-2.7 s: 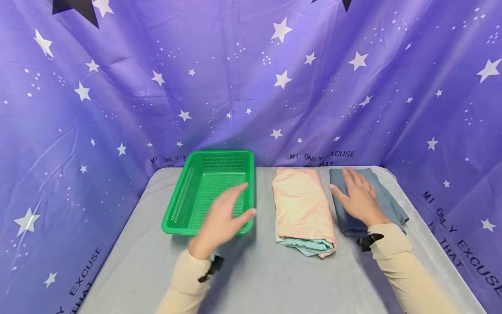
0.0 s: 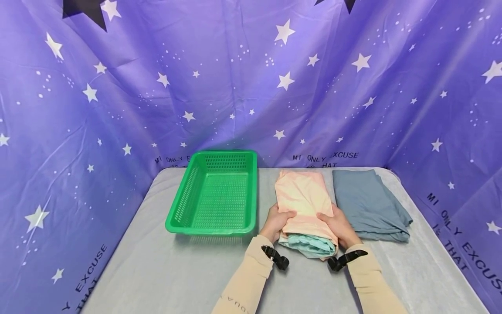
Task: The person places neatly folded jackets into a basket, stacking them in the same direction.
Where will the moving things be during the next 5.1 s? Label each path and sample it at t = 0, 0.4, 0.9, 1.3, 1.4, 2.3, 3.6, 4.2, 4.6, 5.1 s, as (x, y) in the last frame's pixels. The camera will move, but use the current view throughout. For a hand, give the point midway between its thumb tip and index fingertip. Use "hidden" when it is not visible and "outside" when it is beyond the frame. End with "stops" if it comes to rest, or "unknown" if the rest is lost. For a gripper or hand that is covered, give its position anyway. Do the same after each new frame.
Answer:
folded pink and mint jacket bundle: (305, 211) (306, 210) (307, 208) (306, 206) (305, 204) (292, 191) (245, 179) (228, 181) (224, 185) (223, 183)
left hand: (298, 207) (298, 203) (299, 205) (299, 201) (298, 198) (283, 179) (239, 165) (222, 167) (218, 172) (218, 170)
right hand: (324, 207) (326, 202) (327, 195) (328, 192) (327, 189) (314, 175) (270, 163) (254, 166) (251, 169) (247, 169)

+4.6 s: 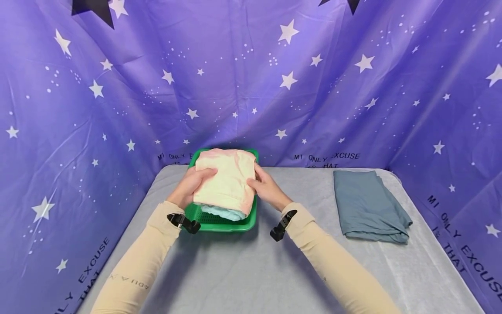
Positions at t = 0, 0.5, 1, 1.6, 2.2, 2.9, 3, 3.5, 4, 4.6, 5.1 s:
folded pink and mint jacket bundle: (225, 182) (224, 180) (225, 181) (225, 186) (224, 192) stops
left hand: (220, 169) (219, 167) (220, 167) (222, 180) (219, 186) (224, 188) (225, 188) (226, 188) (221, 191) (228, 195) (229, 195)
right hand: (252, 167) (248, 168) (245, 167) (243, 173) (243, 179) (237, 195) (236, 197) (232, 199) (237, 203) (241, 214) (245, 215)

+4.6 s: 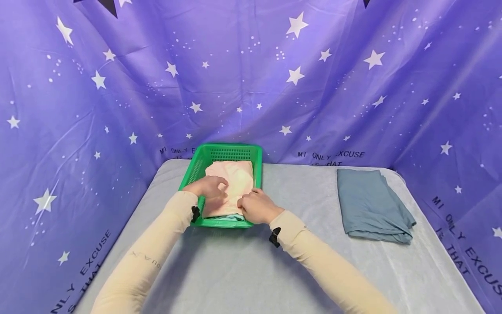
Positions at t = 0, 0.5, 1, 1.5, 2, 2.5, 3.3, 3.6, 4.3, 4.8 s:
left hand: (230, 191) (231, 191) (229, 187) (233, 177) (277, 186) (315, 205) (348, 212) stops
right hand: (244, 211) (247, 212) (242, 208) (262, 196) (315, 193) (382, 204) (415, 217) (418, 218) (410, 218) (407, 218)

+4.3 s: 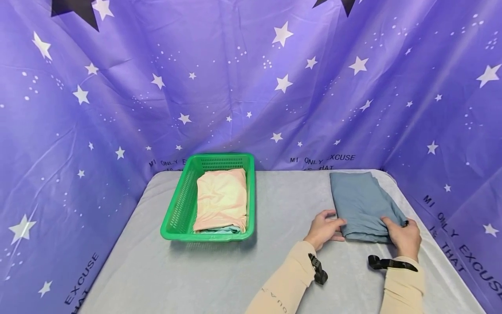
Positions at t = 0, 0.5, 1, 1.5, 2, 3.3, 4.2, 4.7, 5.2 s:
folded blue-gray jacket: (366, 208) (364, 207) (359, 208) (358, 208) (359, 208) (352, 198) (333, 190) (319, 188) (310, 187)
left hand: (347, 217) (347, 216) (345, 214) (344, 214) (344, 217) (338, 213) (319, 200) (304, 196) (293, 195)
right hand: (403, 218) (401, 219) (389, 220) (385, 220) (385, 217) (375, 209) (354, 199) (344, 199) (347, 190)

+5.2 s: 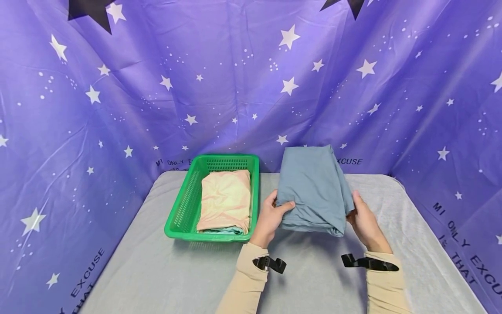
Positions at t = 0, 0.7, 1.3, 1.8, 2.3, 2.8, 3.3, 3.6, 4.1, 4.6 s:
folded blue-gray jacket: (314, 190) (295, 190) (282, 193) (268, 190) (253, 186) (240, 183) (232, 186) (229, 188) (226, 192) (226, 196)
left hand: (297, 198) (280, 196) (267, 198) (254, 195) (239, 191) (225, 185) (218, 188) (215, 191) (211, 193) (210, 194)
right hand: (351, 195) (322, 200) (306, 200) (292, 196) (277, 192) (264, 191) (254, 191) (251, 192) (253, 196) (251, 196)

